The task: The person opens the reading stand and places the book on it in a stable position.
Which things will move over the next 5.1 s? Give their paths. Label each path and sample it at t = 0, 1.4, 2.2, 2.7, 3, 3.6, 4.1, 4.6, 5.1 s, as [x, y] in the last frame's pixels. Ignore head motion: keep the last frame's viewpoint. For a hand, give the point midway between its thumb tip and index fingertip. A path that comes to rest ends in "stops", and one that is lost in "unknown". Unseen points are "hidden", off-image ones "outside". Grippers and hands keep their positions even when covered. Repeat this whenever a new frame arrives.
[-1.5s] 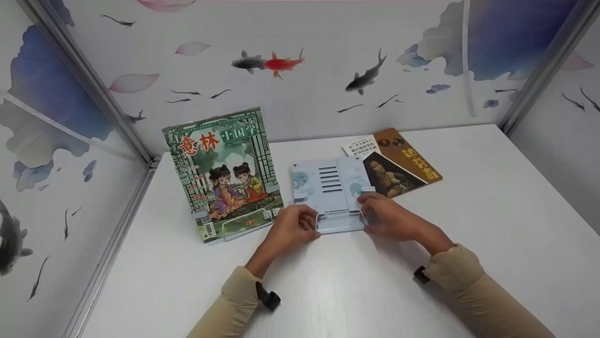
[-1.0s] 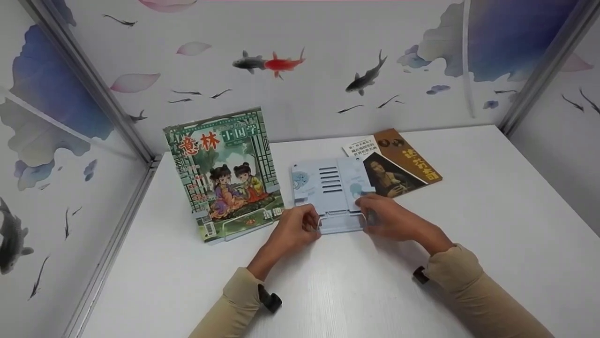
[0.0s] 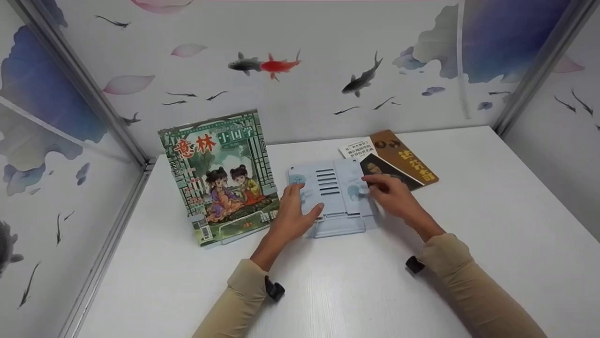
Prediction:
light blue reading stand: [329, 195] [333, 184] [338, 186] [339, 186] [340, 189] [330, 198] [316, 197] [312, 201] [314, 203]
left hand: [318, 195] [297, 181] [301, 186] [301, 185] [301, 184] [298, 176] [311, 166] [309, 169] [303, 168]
right hand: [370, 185] [376, 174] [384, 180] [384, 183] [382, 188] [371, 213] [351, 222] [335, 234] [359, 216]

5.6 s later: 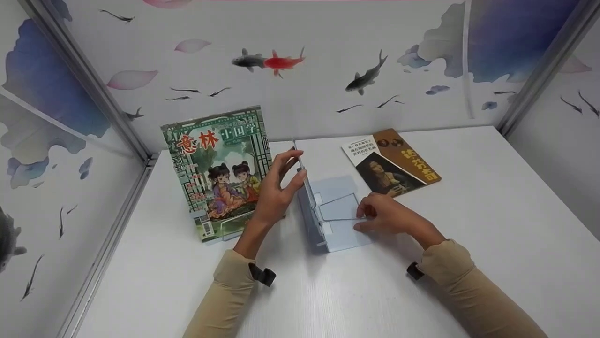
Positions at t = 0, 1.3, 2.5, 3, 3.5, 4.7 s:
light blue reading stand: [314, 202] [331, 202] [345, 198] [341, 198] [341, 198] [343, 185]
left hand: [307, 165] [332, 158] [351, 162] [337, 169] [328, 175] [309, 185]
right hand: [362, 224] [363, 222] [363, 223] [345, 233] [354, 221] [382, 207]

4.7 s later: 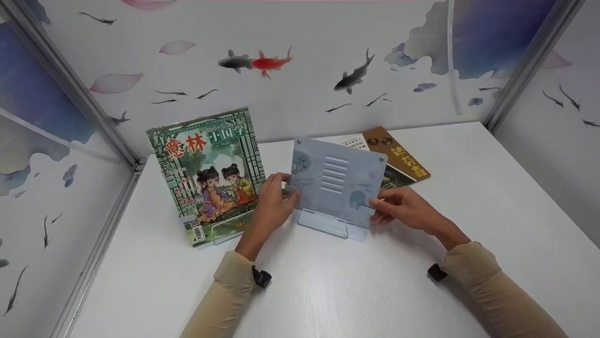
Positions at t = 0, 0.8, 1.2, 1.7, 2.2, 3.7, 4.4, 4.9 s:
light blue reading stand: [334, 185] [320, 174] stops
brown book with portrait cover: [389, 161] [389, 161] [389, 161] [381, 162] [385, 168] [413, 188] [411, 190] [411, 170]
left hand: [300, 185] [289, 184] [291, 183] [330, 195] [382, 207] [387, 200] [388, 203] [386, 191]
right hand: [373, 205] [364, 188] [370, 181] [406, 174] [411, 190] [453, 191] [448, 192] [443, 179]

